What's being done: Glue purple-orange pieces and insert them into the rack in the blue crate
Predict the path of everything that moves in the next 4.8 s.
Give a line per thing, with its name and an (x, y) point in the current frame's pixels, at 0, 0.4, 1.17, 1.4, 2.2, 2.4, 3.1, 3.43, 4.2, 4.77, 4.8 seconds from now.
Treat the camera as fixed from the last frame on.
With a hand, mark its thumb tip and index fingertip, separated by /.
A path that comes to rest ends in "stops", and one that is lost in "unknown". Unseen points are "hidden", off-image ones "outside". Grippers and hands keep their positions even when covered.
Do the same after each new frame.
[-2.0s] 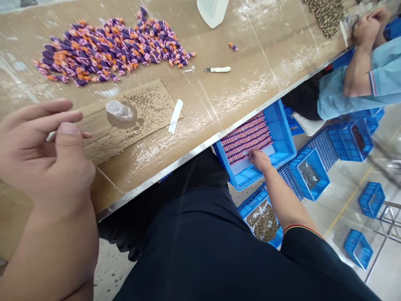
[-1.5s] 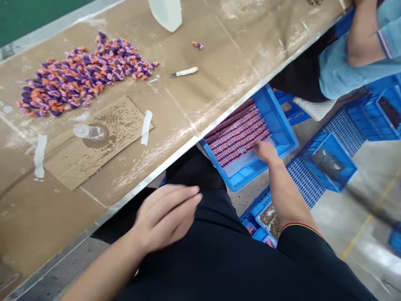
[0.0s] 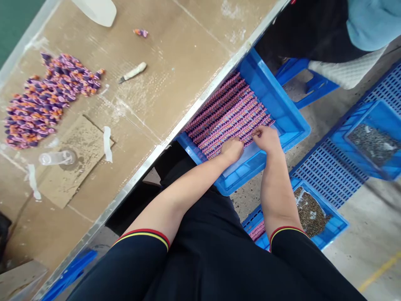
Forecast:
purple-orange figure piece: (256, 134) (256, 133) (249, 142) stops
right hand: (255, 136)/(250, 135) (254, 136)/(250, 135) (251, 145)/(245, 145) stops

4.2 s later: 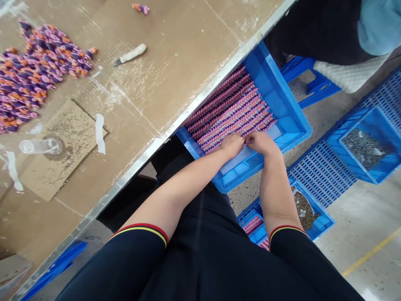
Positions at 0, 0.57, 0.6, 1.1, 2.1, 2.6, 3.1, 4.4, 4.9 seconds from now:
left hand: (241, 146)/(242, 145) (242, 148)/(242, 144) (242, 147)/(242, 144) (243, 144)/(243, 143) (243, 146)/(241, 145) (245, 145)/(242, 143) (238, 150)/(237, 146) (243, 145)/(244, 144) (229, 142)/(229, 144)

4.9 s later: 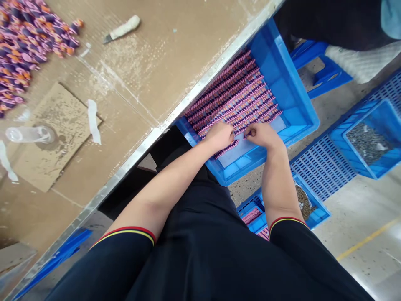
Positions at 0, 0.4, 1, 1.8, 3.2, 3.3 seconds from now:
left hand: (231, 134)/(230, 136) (234, 141)/(234, 142) (235, 140)/(235, 143) (237, 142)/(237, 144) (233, 157)/(233, 159) (226, 165)/(224, 167)

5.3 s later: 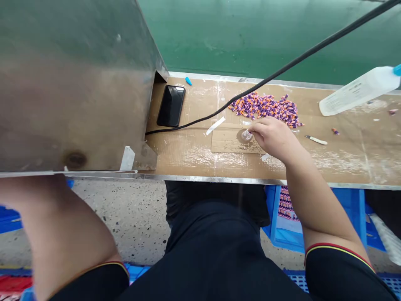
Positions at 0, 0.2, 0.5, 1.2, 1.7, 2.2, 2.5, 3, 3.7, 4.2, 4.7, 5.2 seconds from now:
purple-orange figure piece: (249, 130) (248, 130) (252, 150) (250, 161) (246, 161) (240, 164) (239, 166) (239, 167) (240, 164) (241, 165) (246, 166) (255, 169)
small pink part: hidden (109, 184) (221, 166) (242, 158) (238, 158) (236, 160) (237, 160) (237, 162) (238, 162) (240, 165) (244, 164) (250, 167)
right hand: (251, 131)/(245, 136) (254, 131)/(247, 135) (253, 149)/(251, 147) (250, 164)/(249, 161) (246, 164)/(245, 160) (241, 167)/(240, 163) (240, 168)/(237, 165) (240, 168)/(238, 168) (239, 166)/(239, 163) (239, 167)/(240, 167) (245, 169)/(244, 168) (251, 169)/(252, 166)

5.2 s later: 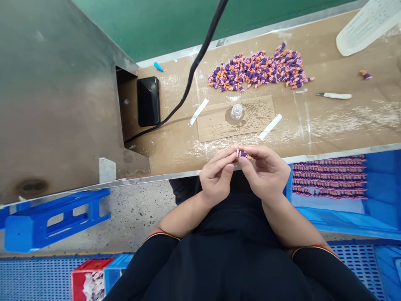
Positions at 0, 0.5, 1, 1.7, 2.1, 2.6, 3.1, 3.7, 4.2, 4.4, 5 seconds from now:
purple-orange figure piece: (244, 155) (347, 165) (325, 197) (319, 194) (320, 194) (324, 195) (321, 196) (321, 196) (322, 196) (321, 196) (319, 194)
left hand: (233, 166)/(239, 153) (249, 157)/(254, 152) (255, 156)/(260, 152) (256, 157)/(261, 152) (254, 156)/(269, 150) (254, 157)/(274, 151) (254, 157)/(272, 151) stops
right hand: (239, 156)/(239, 152) (342, 166)/(343, 167) (320, 197)/(314, 194) (317, 194)/(312, 195) (319, 197)/(313, 193) (322, 198)/(315, 194) (317, 197)/(313, 193) (317, 197)/(314, 195) (319, 197)/(314, 192) (318, 198)/(313, 191) (315, 197)/(313, 190)

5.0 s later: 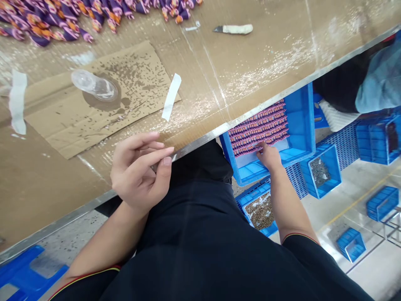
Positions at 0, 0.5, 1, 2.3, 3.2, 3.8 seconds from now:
purple-orange figure piece: (259, 149) (259, 149) (259, 150) (262, 148) (268, 146) (268, 145)
right hand: (257, 152)/(256, 146) (256, 151)/(255, 147) (256, 152)/(256, 149) (258, 152)/(257, 148) (263, 146)/(262, 147) (263, 146)/(262, 147)

